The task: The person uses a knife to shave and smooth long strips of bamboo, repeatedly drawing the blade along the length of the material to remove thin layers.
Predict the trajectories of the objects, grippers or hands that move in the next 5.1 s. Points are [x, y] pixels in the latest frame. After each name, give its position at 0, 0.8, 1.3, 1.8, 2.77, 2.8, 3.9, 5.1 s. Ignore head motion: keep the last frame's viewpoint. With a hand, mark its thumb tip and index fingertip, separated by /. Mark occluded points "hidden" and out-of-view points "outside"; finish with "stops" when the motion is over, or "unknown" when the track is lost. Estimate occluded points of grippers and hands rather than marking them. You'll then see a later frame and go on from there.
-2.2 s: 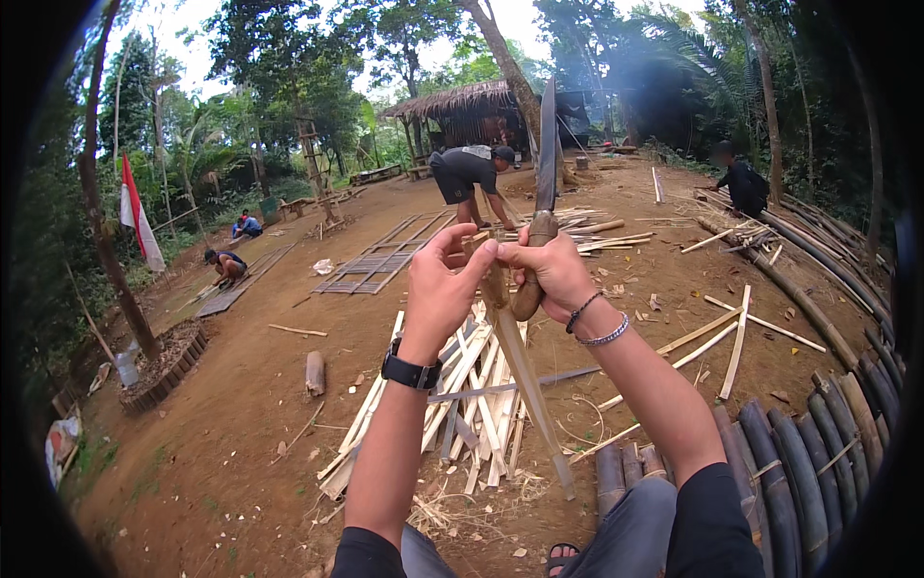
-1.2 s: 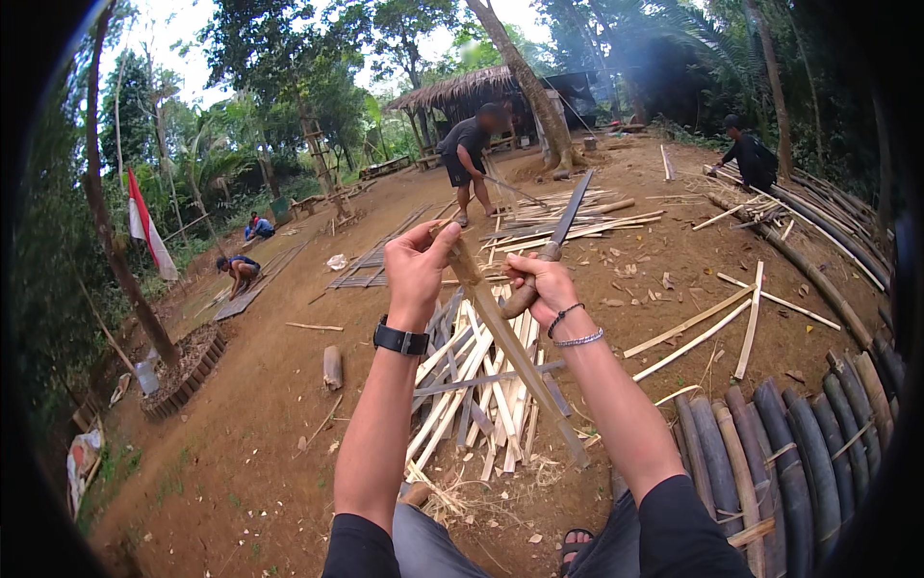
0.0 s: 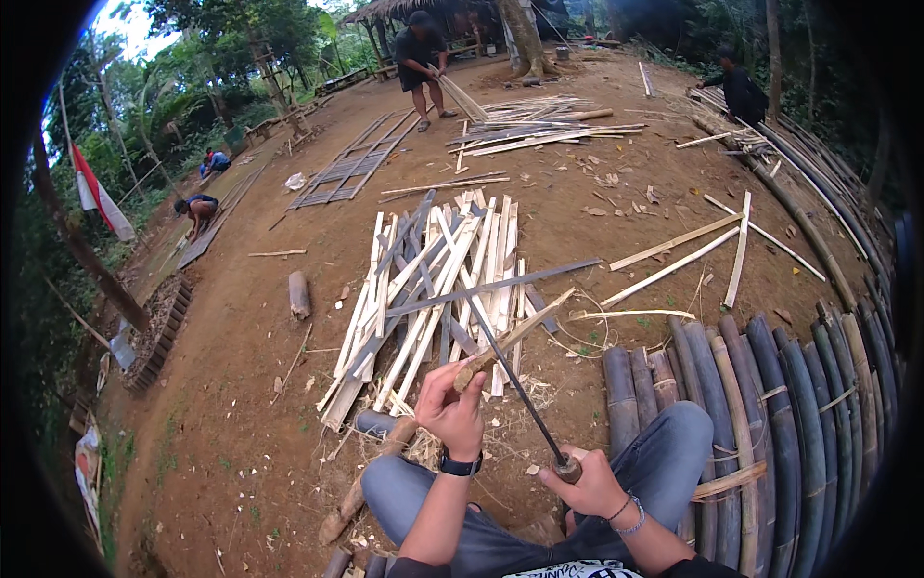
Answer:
long knife with wooden handle: [521, 392] [540, 394] [541, 378] [536, 371] [540, 377] [542, 372] [524, 377] [531, 354]
long bamboo strip: [510, 338] [521, 331] [532, 329] [539, 333] [550, 332] stops
left hand: [482, 373]/[463, 365] [498, 355]/[478, 351] [506, 354]/[488, 351] [502, 357]/[487, 355] [507, 365]/[490, 357] [507, 364]/[490, 357] [498, 375]/[480, 367] [518, 381]/[497, 368]
right hand: [544, 477]/[553, 465] [564, 484]/[570, 482] [569, 456]/[579, 455] [560, 450]/[568, 451] [560, 450]/[568, 455] [559, 451]/[567, 456] [554, 458]/[559, 458] [555, 447]/[567, 456]

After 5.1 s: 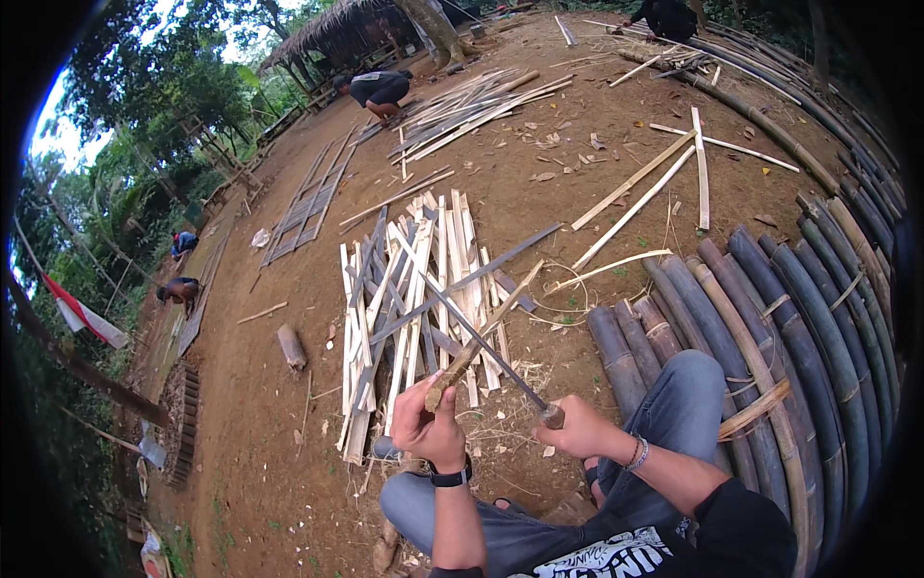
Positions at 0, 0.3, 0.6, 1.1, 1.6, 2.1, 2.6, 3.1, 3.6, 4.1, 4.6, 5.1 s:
long knife with wooden handle: [488, 350] [500, 367] [465, 367] [458, 379] [466, 375] [524, 311] [504, 272] [529, 245] [448, 233] [497, 216] [624, 197] [644, 212]
long bamboo strip: [484, 332] [490, 337] [475, 337] [428, 358] [445, 350] [418, 360] [457, 361] [510, 299] [463, 277] [424, 283] [435, 329] [475, 302]
left hand: [460, 389]/[438, 380] [458, 392]/[437, 383] [428, 398]/[418, 392] [360, 418]/[387, 405] [358, 421]/[404, 430] [287, 434]/[326, 438] [384, 535]/[425, 497] [576, 514]/[574, 478] [414, 273]/[432, 272] [384, 254]/[419, 268] [448, 339]/[489, 327] [391, 293]/[400, 253]
right hand: [538, 435]/[556, 440] [542, 433]/[558, 438] [517, 432]/[537, 432] [497, 429]/[512, 431] [506, 426]/[523, 441] [531, 360]/[554, 380] [484, 296]/[490, 310] [501, 285]/[507, 286] [471, 320]/[481, 293] [515, 294]/[530, 282] [615, 268]/[632, 276] [646, 280]/[657, 283]

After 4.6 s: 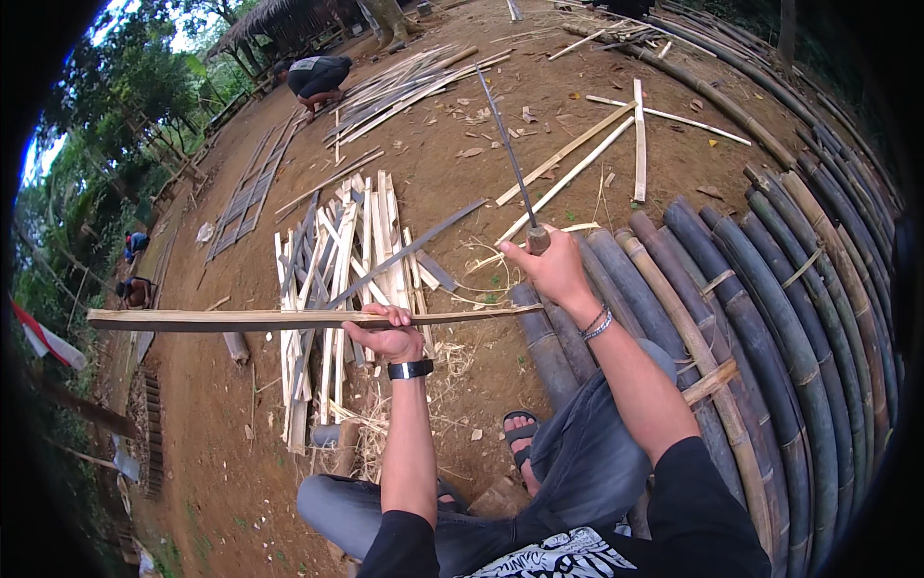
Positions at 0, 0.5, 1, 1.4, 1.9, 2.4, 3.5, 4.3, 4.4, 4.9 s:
long knife with wooden handle: [515, 169] [545, 184] [461, 270] [430, 341] [425, 363] [437, 362] [439, 334] [452, 352] stops
long bamboo strip: [325, 319] [340, 294] [278, 356] [280, 348] [300, 366] [303, 365] [299, 360] [293, 350] stops
left hand: [337, 329]/[380, 314] [248, 293]/[267, 250] [191, 347]/[214, 354] [211, 335]/[231, 340] [212, 356]/[224, 363] [210, 354]/[226, 364] [212, 349]/[224, 358] [212, 337]/[226, 347] stops
right hand: [505, 247]/[529, 254] [547, 258]/[563, 260] [484, 322]/[503, 325] [449, 381]/[468, 383] [452, 393]/[464, 397] [453, 395]/[461, 402] [445, 381]/[457, 388] [462, 391]/[469, 395] stops

